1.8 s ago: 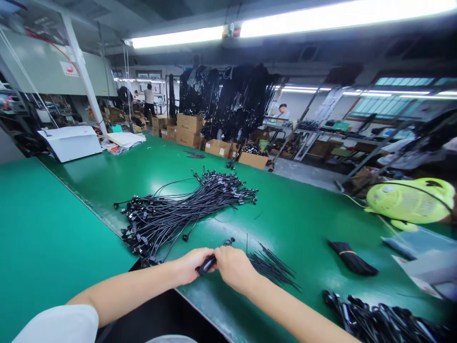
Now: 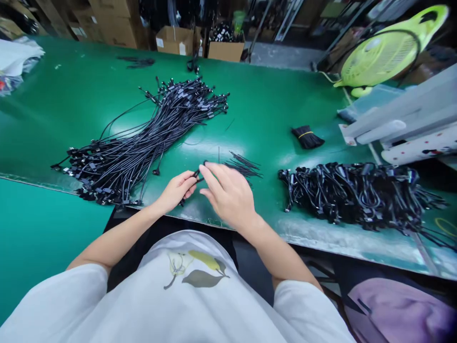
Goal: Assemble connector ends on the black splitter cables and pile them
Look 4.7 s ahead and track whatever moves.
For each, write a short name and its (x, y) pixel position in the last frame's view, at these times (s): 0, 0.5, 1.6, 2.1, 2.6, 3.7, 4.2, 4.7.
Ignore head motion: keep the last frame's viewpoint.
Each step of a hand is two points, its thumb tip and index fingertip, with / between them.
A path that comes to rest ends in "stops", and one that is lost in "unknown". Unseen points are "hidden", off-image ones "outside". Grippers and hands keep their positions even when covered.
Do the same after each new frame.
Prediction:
coiled black splitter cable: (196, 178) (207, 183) hidden hidden hidden hidden hidden hidden
long black splitter cable: hidden hidden hidden hidden (127, 122) (156, 96) (143, 144) (146, 95)
left hand: (200, 177)/(198, 183) (197, 178)/(203, 178) (141, 148)/(142, 142) unknown
right hand: (199, 190)/(198, 177) (217, 194)/(216, 182) (362, 184)/(363, 185) (272, 170)/(270, 165) (139, 113)/(135, 105) (228, 131)/(219, 132) (198, 197)/(189, 178) (213, 172)/(210, 169)

